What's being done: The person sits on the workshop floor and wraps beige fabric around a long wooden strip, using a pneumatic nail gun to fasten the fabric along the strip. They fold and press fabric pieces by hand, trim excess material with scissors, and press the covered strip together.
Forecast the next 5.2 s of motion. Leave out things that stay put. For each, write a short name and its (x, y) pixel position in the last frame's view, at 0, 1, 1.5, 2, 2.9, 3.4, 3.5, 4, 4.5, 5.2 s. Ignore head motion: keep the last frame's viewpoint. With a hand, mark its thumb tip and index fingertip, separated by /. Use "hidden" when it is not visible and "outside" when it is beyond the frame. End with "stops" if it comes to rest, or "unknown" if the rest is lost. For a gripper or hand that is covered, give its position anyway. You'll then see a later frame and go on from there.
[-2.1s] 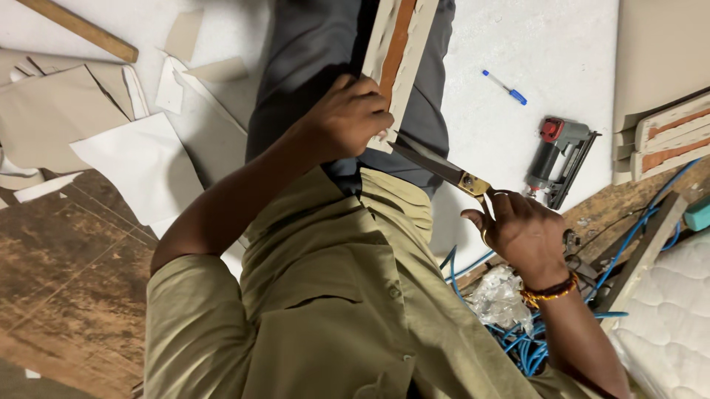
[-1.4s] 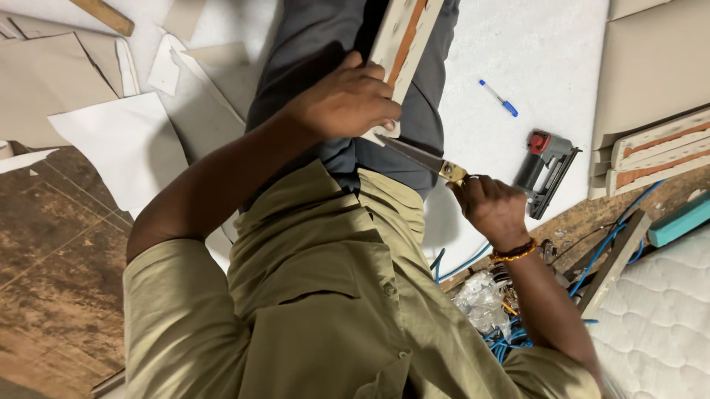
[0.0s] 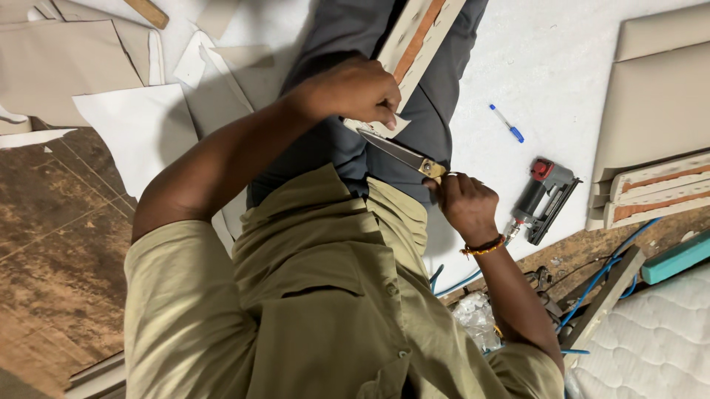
wooden strip covered in beige fabric: (422, 33) (430, 13) (433, 3) outside outside outside outside outside outside (481, 17)
brass-handled scissors: (427, 166) (409, 146) (405, 140) (463, 140) (486, 138) (487, 128) (485, 132) (469, 147) (429, 190) (464, 190)
beige fabric scrap: (388, 126) (383, 115) (383, 111) hidden hidden hidden hidden hidden hidden hidden
left hand: (392, 128)/(386, 115) (382, 122)/(376, 98) (382, 116)/(374, 94) unknown
right hand: (426, 181)/(450, 188) (403, 169)/(431, 163) (404, 156)/(429, 162) (444, 160)/(442, 177) (474, 146)/(454, 163) (471, 136)/(454, 155) (469, 139)/(453, 158) (452, 162)/(450, 181) (418, 213)/(439, 213) (454, 212)/(477, 215)

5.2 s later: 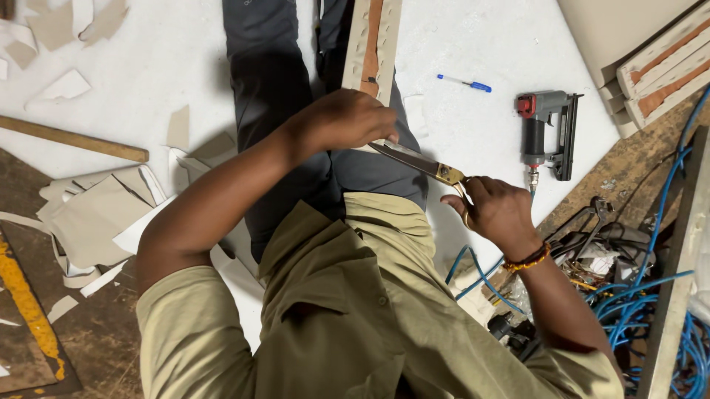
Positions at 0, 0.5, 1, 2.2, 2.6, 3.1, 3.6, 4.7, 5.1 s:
wooden strip covered in beige fabric: (375, 24) (373, 25) (372, 24) (377, 2) (376, 3) (378, 14) (380, 1) (350, 51) (347, 41)
brass-handled scissors: (444, 173) (444, 167) (440, 163) (412, 144) (413, 144) (458, 132) (452, 133) (436, 106) (436, 106)
rectangular beige fabric scrap: hidden (376, 140) (380, 135) hidden hidden hidden (262, 33) stops
left hand: (395, 139)/(380, 129) (398, 133)/(379, 128) (400, 132)/(382, 123) (409, 130)/(385, 117) (419, 112)/(398, 102) (316, 22)/(300, 17) (362, 89)/(360, 72) (247, 159)/(237, 101) (230, 137)/(225, 93)
right hand: (443, 198)/(469, 190) (448, 185)/(476, 187) (440, 187)/(467, 178) (411, 163)/(437, 159) (418, 156)/(442, 157) (440, 142)/(447, 162) (437, 151)/(445, 170) (348, 117)/(350, 109) (313, 67)/(318, 36)

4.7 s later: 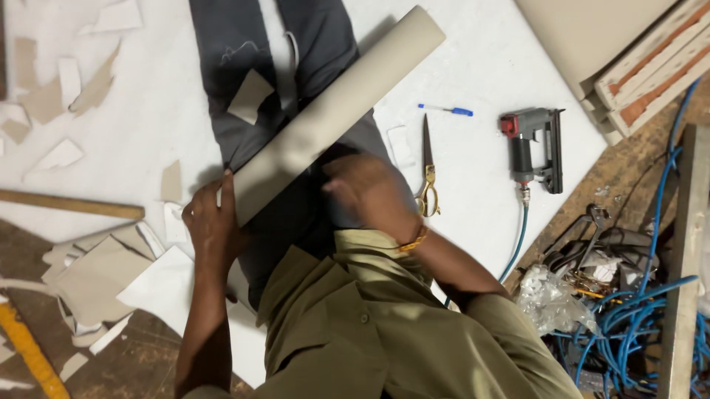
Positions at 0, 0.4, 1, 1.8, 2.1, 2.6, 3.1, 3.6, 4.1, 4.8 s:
wooden strip covered in beige fabric: (331, 116) (326, 107) (315, 109) (316, 106) (311, 107) (314, 107) (314, 106) (299, 103) (304, 103) (304, 135)
left hand: (242, 224)/(227, 174) (224, 205)/(215, 167) (224, 189)/(215, 159) (220, 187)/(213, 164) (220, 185)/(214, 161) (208, 184)/(211, 166) (222, 188)/(203, 166) (183, 148)/(187, 155) (182, 149)/(186, 158) (128, 194)/(118, 185)
right hand: (333, 185)/(334, 177) (296, 134)/(299, 104) (389, 43)/(396, 21) (358, 80)/(355, 65) (420, 16)/(416, 7) (425, 12)/(422, 26) (457, 5)/(430, 32) (442, 28)/(439, 14) (379, 83)/(441, 41) (464, 72)/(444, 76)

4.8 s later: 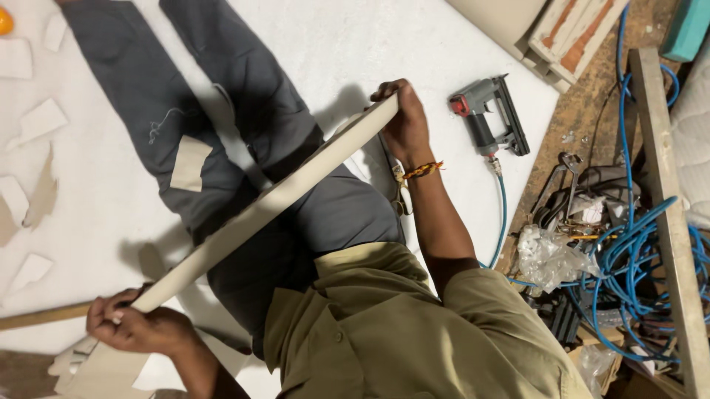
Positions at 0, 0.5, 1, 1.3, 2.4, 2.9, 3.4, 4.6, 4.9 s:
wooden strip covered in beige fabric: (266, 207) (244, 199) outside (595, 15) outside outside stops
rectangular beige fabric scrap: (191, 163) (191, 163) (191, 163) (191, 163) (191, 163) (191, 163) (203, 144) hidden hidden
left hand: (115, 308)/(102, 303) (38, 240)/(21, 229) (187, 169)/(182, 149) (164, 177)/(163, 162) (175, 190)/(177, 190) (217, 144)/(171, 126) (208, 166)/(208, 155) (226, 133)/(234, 121) (228, 136)/(226, 118)
right hand: (405, 87)/(387, 94) (403, 151)/(396, 136) (531, 115)/(512, 100) (591, 92)/(569, 79) (589, 48)/(603, 47) (512, 59)/(530, 49) (280, 144)/(272, 122) (226, 165)/(222, 155) (226, 169)/(223, 158)

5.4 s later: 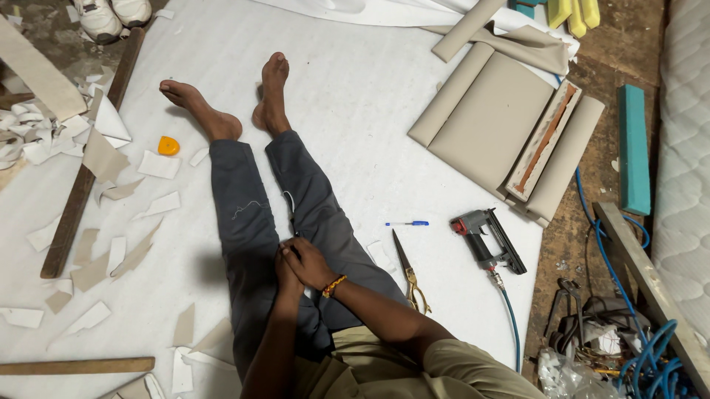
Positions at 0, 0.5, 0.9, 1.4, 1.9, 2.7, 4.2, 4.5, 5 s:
left hand: (282, 228)/(295, 224) (299, 256)/(298, 241) (285, 231)/(276, 208) (278, 208)/(253, 183) (276, 214)/(251, 190) (277, 217)/(253, 192) (308, 310)/(303, 285) (197, 312)/(134, 299) (168, 322)/(115, 320)
right hand: (284, 249)/(283, 244) (307, 276)/(302, 264) (293, 233)/(289, 222) (294, 221)/(290, 206) (295, 222)/(289, 209) (296, 223)/(292, 211) (299, 231)/(293, 216) (241, 278)/(227, 266) (199, 158)/(204, 139)

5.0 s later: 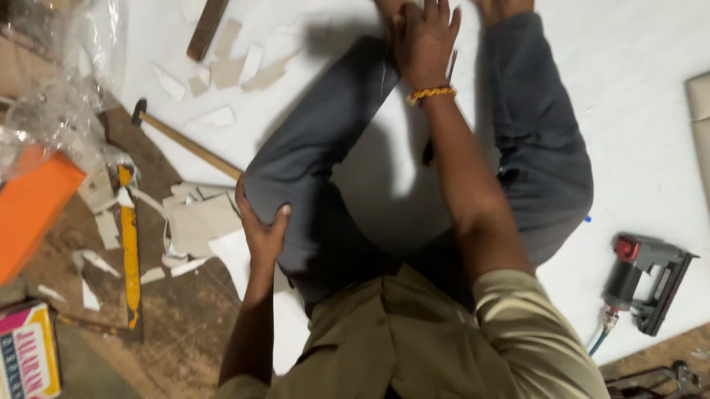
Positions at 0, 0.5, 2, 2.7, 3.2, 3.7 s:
left hand: (285, 203)/(245, 175) (250, 202)/(246, 175) (257, 195)/(246, 175) (261, 229)/(249, 213) (468, 306)/(476, 265) (534, 44)/outside
right hand: (379, 19)/outside (420, 27)/(448, 6) (357, 34)/outside (540, 301)/(549, 293) (518, 332)/(537, 327) (539, 300)/(555, 289)

